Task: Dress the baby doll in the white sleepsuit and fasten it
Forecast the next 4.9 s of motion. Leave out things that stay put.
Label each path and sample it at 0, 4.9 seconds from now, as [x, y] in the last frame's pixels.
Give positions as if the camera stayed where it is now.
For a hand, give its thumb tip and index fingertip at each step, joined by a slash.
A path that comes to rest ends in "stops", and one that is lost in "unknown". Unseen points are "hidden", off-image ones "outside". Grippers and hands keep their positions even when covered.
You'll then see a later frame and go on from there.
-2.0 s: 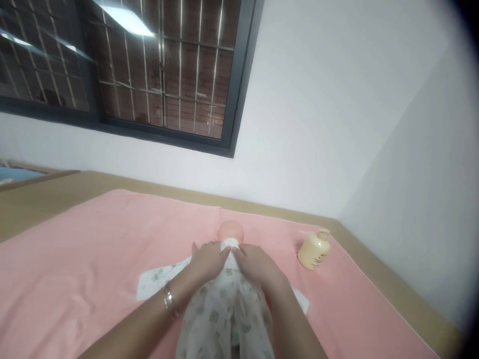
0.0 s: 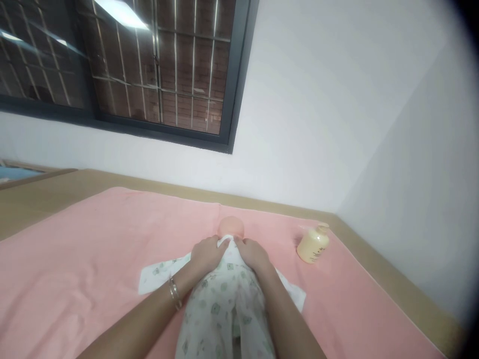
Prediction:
baby doll in white patterned sleepsuit: [229, 279] [246, 264]
left hand: [229, 238]/[222, 245] [246, 268]/[240, 278]
right hand: [237, 235]/[239, 247] [297, 268]/[284, 255]

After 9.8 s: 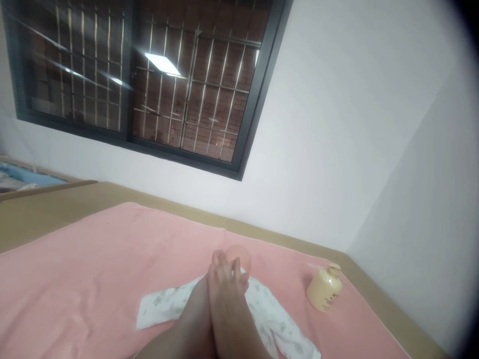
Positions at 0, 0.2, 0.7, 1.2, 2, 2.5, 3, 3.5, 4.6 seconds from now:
baby doll in white patterned sleepsuit: [249, 301] [249, 301] [249, 301] [249, 301] [231, 303] [231, 307] stops
left hand: [246, 289]/[233, 259] [235, 286]/[233, 258] [231, 278]/[237, 252] unknown
right hand: [195, 306]/[200, 266] [193, 306]/[200, 264] [191, 318]/[205, 261] [222, 289]/[231, 243] [233, 300]/[224, 278] [236, 297]/[224, 282] [238, 293]/[227, 276] [234, 295]/[222, 284] [230, 308]/[215, 302]

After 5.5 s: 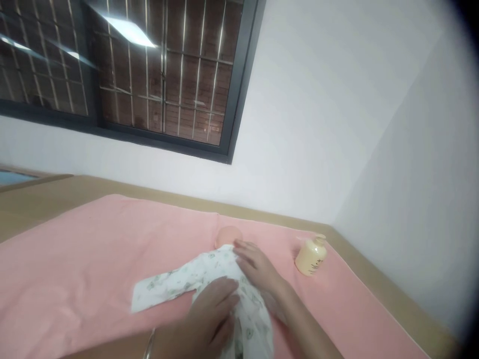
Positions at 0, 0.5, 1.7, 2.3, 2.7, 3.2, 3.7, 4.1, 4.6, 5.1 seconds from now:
baby doll in white patterned sleepsuit: [231, 287] [227, 292] [226, 294] [226, 294] [233, 294] [232, 295] [227, 294] [228, 293] [229, 297] [229, 299]
left hand: [228, 321]/[243, 304] [225, 252]/[225, 249] [227, 254]/[218, 259] [227, 256]/[223, 257] [225, 269]/[223, 268] [225, 268]/[225, 263] [222, 253]/[220, 259] [228, 248]/[222, 258] stops
right hand: [239, 261]/[231, 251] [236, 266]/[236, 258] [236, 252]/[241, 260] [237, 253]/[240, 262] [241, 248]/[241, 260] [242, 251]/[242, 261] [243, 257]/[243, 263] [241, 249]/[241, 261] stops

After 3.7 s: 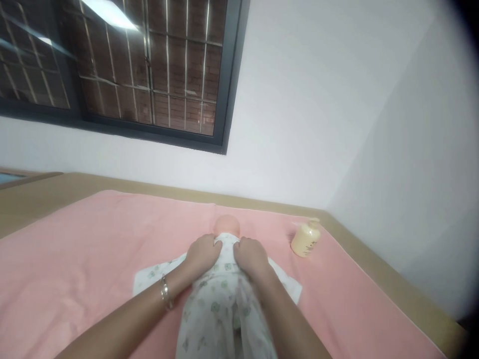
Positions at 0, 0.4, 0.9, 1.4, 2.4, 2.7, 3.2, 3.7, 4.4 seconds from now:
left hand: [219, 241]/[217, 247] [224, 236]/[219, 246] [223, 236]/[219, 245] [223, 236]/[221, 247] [224, 246]/[219, 252] [225, 242]/[219, 248] [224, 253]/[220, 255] stops

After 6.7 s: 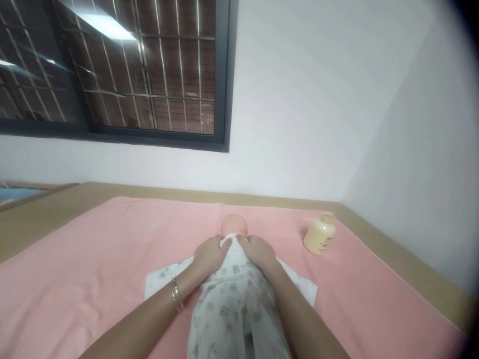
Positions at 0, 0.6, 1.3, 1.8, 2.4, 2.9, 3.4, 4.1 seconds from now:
left hand: [229, 237]/[224, 248] [229, 237]/[225, 247] [228, 245]/[225, 244] [228, 239]/[223, 242] [228, 242]/[224, 248] [233, 251]/[226, 247] [236, 263]/[228, 247] [233, 246]/[228, 249]
right hand: [239, 234]/[245, 244] [240, 234]/[245, 244] [240, 236]/[246, 245] [236, 244]/[243, 244] [239, 248]/[242, 252] [242, 238]/[246, 249] [246, 234]/[248, 246] [241, 241]/[245, 251]

